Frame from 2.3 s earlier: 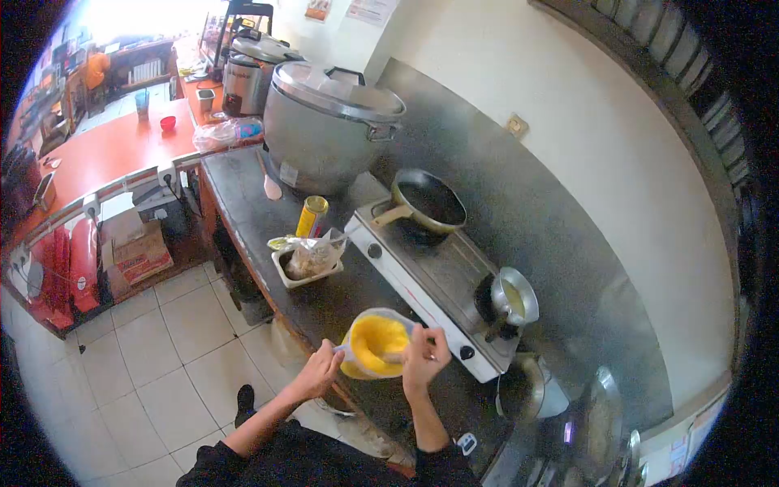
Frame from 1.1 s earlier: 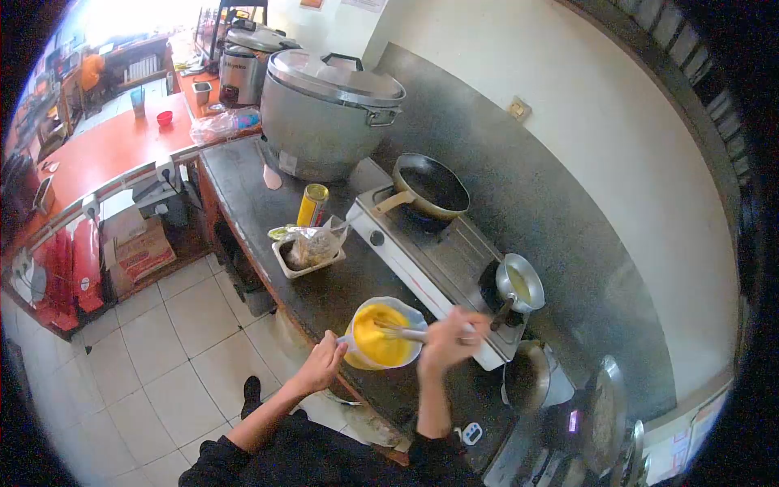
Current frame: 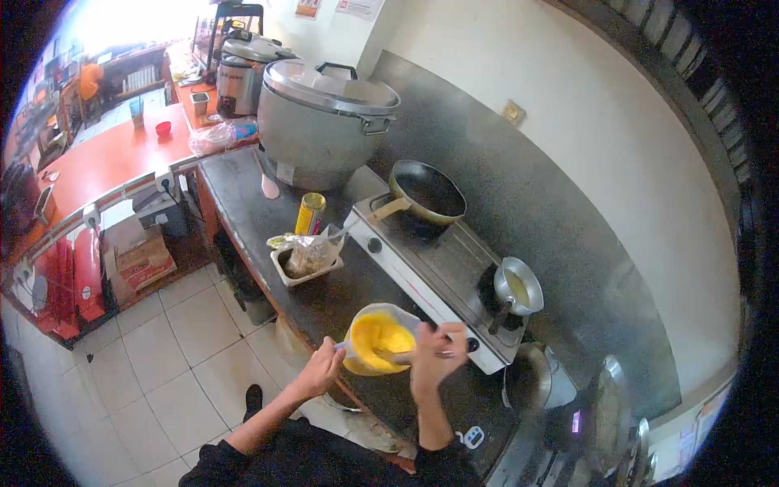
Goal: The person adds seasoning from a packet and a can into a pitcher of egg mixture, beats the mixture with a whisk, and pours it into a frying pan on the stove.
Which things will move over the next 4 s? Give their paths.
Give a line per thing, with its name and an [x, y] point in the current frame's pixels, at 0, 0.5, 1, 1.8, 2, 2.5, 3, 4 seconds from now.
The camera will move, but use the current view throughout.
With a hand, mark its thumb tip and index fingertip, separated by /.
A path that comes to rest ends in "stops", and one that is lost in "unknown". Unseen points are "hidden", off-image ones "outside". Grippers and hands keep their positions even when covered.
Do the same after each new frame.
metal whisk: [405, 358] [397, 348] [429, 353] [416, 358] [405, 351] [430, 353] [410, 360] [419, 363]
right hand: [429, 328]/[445, 333] [420, 326]/[431, 331] [442, 330]/[453, 347] [431, 333]/[443, 348] [419, 328]/[427, 341] [454, 327]/[460, 344] [426, 330]/[438, 347] [458, 339]/[461, 360]

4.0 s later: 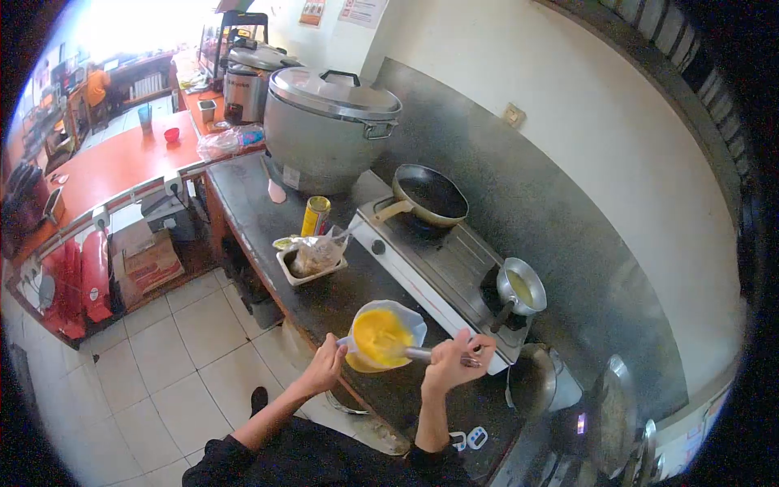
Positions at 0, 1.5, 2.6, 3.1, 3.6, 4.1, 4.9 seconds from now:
metal whisk: [417, 354] [421, 354] [400, 351] [409, 344] [421, 348] [401, 352] [393, 290]
right hand: [455, 331]/[459, 352] [464, 327]/[465, 340] [428, 323]/[429, 339] [453, 327]/[458, 336] [459, 316]/[461, 329] [441, 327]/[442, 338] [405, 226]/[413, 246]

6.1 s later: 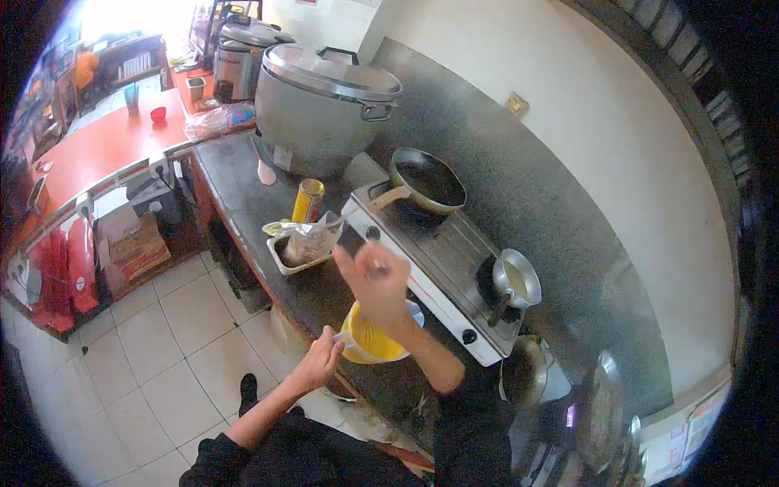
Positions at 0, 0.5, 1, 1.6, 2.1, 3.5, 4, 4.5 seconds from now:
metal whisk: [376, 282] [393, 348] [408, 330] [454, 324] [492, 299] [409, 342] [397, 344] [413, 349]
right hand: [336, 251]/[355, 273] [422, 315]/[411, 339] [452, 289]/[441, 314] [542, 245]/[529, 294] [599, 229]/[578, 278] [453, 309]/[437, 336] [439, 328]/[422, 349] [452, 328]/[440, 347]

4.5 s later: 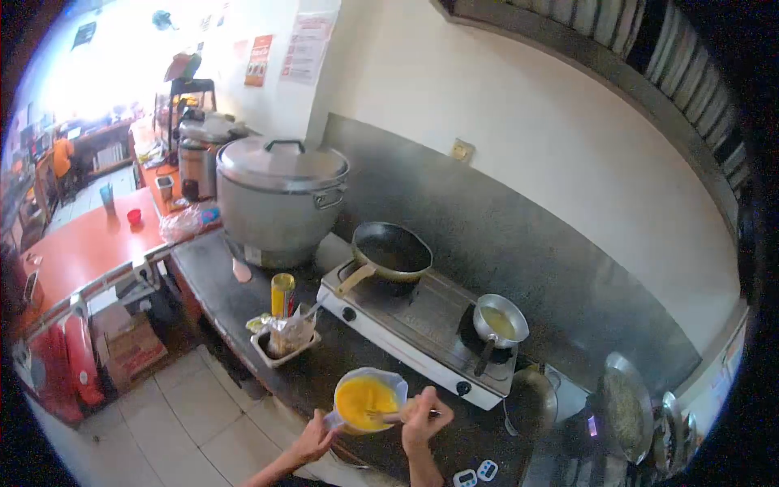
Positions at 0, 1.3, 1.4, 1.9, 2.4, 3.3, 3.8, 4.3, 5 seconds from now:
metal whisk: [392, 418] [396, 418] [392, 413] [395, 420] [383, 416] [385, 414] [399, 408] [395, 416] [407, 402]
right hand: [424, 394]/[418, 411] [437, 393]/[429, 410] [443, 391]/[428, 411] [442, 386]/[428, 412] [414, 387]/[406, 409] [418, 391]/[408, 411] [451, 380]/[434, 405] [444, 384]/[435, 409] [465, 366]/[456, 389]

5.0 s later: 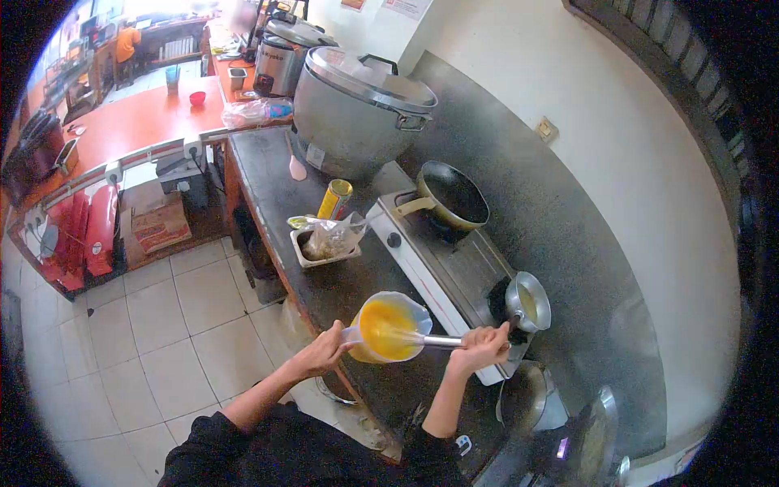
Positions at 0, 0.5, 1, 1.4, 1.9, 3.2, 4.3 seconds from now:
metal whisk: [433, 341] [420, 346] [408, 341] [411, 335] [395, 332] [432, 341] [442, 319]
left hand: [351, 344]/[340, 334] [352, 345]/[341, 337] [352, 344]/[340, 333] [351, 343]/[339, 333] [351, 344]/[340, 335] [330, 351]/[331, 338] [354, 383]/[353, 373]
right hand: [502, 324]/[484, 345] [483, 327]/[466, 351] [449, 321]/[436, 343] [440, 304]/[433, 331] [416, 302]/[410, 325] [496, 313]/[478, 341] [520, 392]/[516, 388]

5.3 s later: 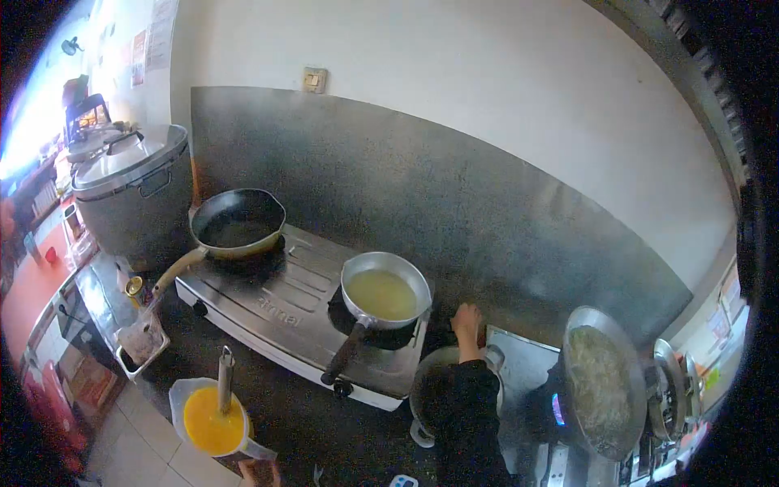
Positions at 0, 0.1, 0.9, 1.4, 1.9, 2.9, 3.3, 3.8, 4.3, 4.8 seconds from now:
clear plastic pitcher of egg mixture: [212, 418] [212, 418] [213, 420] [213, 420] [213, 420] [213, 420] [213, 420] [213, 420] [212, 419] [190, 407]
metal whisk: [225, 382] [225, 382] [225, 382] [225, 382] [225, 382] [225, 382] [225, 382] [225, 382] [213, 396] [143, 405]
green cloth: [447, 317] [451, 312] outside [139, 417] [198, 462] [224, 463] [227, 472] [334, 460] [302, 466] [275, 469]
left hand: [263, 465]/[256, 461] [273, 469]/[261, 461] outside/[138, 478] outside/[96, 477] [116, 476]/[103, 457] [120, 484]/[106, 464] outside/[112, 469] outside/[135, 472] [257, 454]/[263, 444] [187, 448]/[214, 455]
right hand: [456, 316]/[464, 309] [465, 308]/[474, 302] outside/[269, 485] [164, 432]/[155, 418] [242, 482]/[233, 466] [231, 462]/[240, 457] [245, 471]/[251, 464] [360, 437]/[365, 431] [194, 346]/[208, 359] [113, 337]/[139, 377]

